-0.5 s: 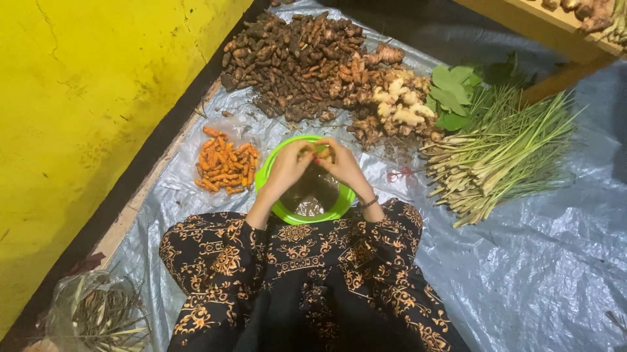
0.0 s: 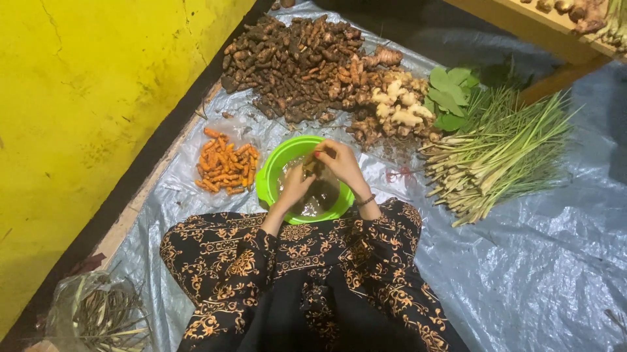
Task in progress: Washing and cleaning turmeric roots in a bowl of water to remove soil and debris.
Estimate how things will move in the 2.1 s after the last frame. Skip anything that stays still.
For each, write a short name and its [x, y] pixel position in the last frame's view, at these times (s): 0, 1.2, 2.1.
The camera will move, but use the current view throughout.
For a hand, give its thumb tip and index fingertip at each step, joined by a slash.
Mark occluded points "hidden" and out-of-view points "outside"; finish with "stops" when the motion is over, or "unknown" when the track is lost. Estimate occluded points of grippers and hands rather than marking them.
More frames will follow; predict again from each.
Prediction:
muddy turmeric root: [312, 165] [298, 166] [294, 168]
left hand: [314, 176]/[313, 161] [293, 168]/[296, 163] [288, 169]/[291, 162]
right hand: [316, 155]/[315, 150] [286, 202]/[290, 203] [304, 180]/[306, 169]

